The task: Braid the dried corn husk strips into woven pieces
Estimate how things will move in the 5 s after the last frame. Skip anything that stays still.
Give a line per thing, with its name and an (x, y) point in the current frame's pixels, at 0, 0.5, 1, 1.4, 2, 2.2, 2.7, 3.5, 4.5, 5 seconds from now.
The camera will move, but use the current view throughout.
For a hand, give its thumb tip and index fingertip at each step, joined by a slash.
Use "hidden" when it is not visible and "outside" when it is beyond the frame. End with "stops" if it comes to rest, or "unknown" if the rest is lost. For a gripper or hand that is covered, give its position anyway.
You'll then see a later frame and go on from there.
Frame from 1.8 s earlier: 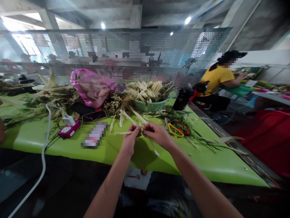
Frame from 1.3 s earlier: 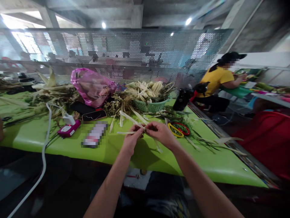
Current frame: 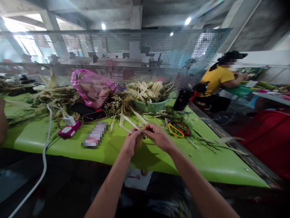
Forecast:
pale corn husk braid: (142, 130) (145, 129) (144, 127) (141, 130) (139, 130) (142, 131) (145, 131) (146, 132) (145, 133) (148, 131)
left hand: (142, 131)/(142, 130) (146, 131)/(146, 130) (143, 129)/(143, 130) (141, 129)/(139, 132) (145, 134)/(142, 135) (144, 131)/(143, 133) (145, 131)/(144, 133) (147, 133)/(148, 133) (148, 138)/(149, 138) (149, 133)/(150, 137)
right hand: (143, 131)/(145, 132) (148, 130)/(147, 128) (155, 125)/(155, 121) (145, 135)/(147, 136) (140, 137)/(138, 137) (148, 132)/(148, 131) (150, 133)/(148, 132) (148, 132)/(151, 132) (147, 134)/(146, 132) (152, 129)/(151, 128)

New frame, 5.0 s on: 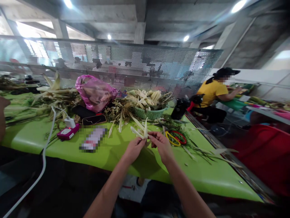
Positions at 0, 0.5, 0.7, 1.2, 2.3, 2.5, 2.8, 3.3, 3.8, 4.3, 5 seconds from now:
pale corn husk braid: (146, 137) (148, 143) (146, 140) (146, 142) (145, 144) (145, 144) (144, 142) (140, 135) (140, 133) (134, 137) (142, 138)
left hand: (147, 140)/(148, 144) (149, 144)/(150, 147) (149, 144)/(149, 147) (149, 144)/(145, 144) (152, 148)/(146, 145) (152, 147)/(145, 146) (153, 147)/(150, 143) (145, 138)/(143, 137) (140, 134)/(139, 133) (135, 132)/(132, 134) (142, 135)/(142, 137)
right hand: (150, 136)/(149, 134) (155, 134)/(154, 134) (149, 140)/(149, 140) (151, 140)/(151, 142) (147, 143)/(147, 145) (150, 142)/(145, 142) (148, 144)/(143, 142) (150, 139)/(149, 137) (139, 144)/(140, 144) (149, 154)/(150, 156) (150, 135)/(149, 139)

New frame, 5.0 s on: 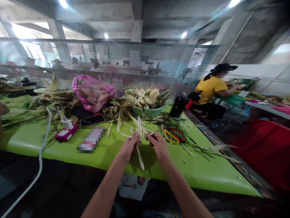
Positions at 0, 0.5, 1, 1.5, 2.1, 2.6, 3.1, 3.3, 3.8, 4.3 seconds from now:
pale corn husk braid: (140, 137) (142, 137) (147, 142) (139, 136) (141, 136) (143, 137) (144, 136) (142, 136) (145, 135) (142, 137)
left hand: (139, 134)/(140, 136) (142, 136)/(143, 140) (151, 147)/(146, 150) (137, 133)/(141, 132) (138, 134)/(140, 138) (143, 138)/(146, 134) (143, 138)/(143, 133) (139, 135)/(136, 133) (142, 136)/(142, 132) (140, 134)/(142, 135)
right hand: (147, 133)/(147, 138) (148, 134)/(149, 132) (149, 133)/(150, 137) (145, 138)/(146, 139) (144, 138)/(144, 141) (143, 139)/(144, 141) (146, 137)/(146, 140) (145, 139)/(145, 138) (147, 138)/(147, 138) (145, 138)/(144, 139)

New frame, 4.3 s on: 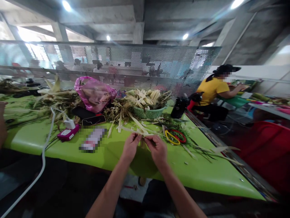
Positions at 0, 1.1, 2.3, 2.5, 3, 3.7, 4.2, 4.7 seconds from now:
pale corn husk braid: (143, 137) (147, 141) (144, 137) (141, 134) (141, 135) (137, 135) (135, 135) (138, 135)
left hand: (141, 134)/(142, 136) (148, 143)/(148, 145) (144, 138)/(146, 139) (140, 135)/(141, 133) (141, 136)/(143, 136) (137, 134)/(136, 133) (135, 133)/(135, 132) (139, 134)/(139, 133)
right hand: (146, 139)/(145, 140) (150, 136)/(150, 137) (149, 135)/(148, 132) (146, 138)/(146, 136) (143, 139)/(142, 138) (143, 140)/(141, 140) (141, 141)/(141, 141) (138, 143)/(139, 146)

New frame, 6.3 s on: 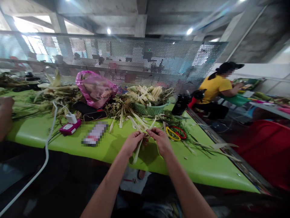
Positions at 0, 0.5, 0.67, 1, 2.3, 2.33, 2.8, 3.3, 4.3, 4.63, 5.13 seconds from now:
pale corn husk braid: (145, 133) (146, 135) (142, 132) (141, 132) (140, 127) (140, 127) (141, 129) (140, 131) (144, 133) stops
left hand: (146, 133)/(147, 135) (147, 135)/(147, 137) (142, 131)/(144, 132) (140, 130)/(142, 132) (139, 126)/(141, 127) (139, 126)/(141, 128) (140, 128)/(142, 130) (141, 130)/(141, 131) (145, 133)/(145, 134) (144, 132)/(142, 133) (144, 136)/(147, 135)

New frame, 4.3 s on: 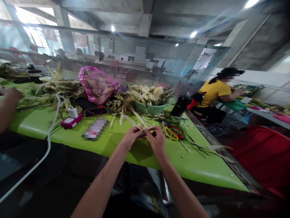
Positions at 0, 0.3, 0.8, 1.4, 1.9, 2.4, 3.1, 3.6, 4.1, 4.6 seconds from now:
left hand: (146, 130)/(145, 131) (144, 130)/(142, 130) (144, 134)/(146, 132) (144, 130)/(144, 131) (144, 132)/(146, 133) (145, 138)/(148, 138) (145, 132)/(145, 137) (141, 129)/(142, 133) (146, 133)/(143, 132) (145, 131)/(142, 131)

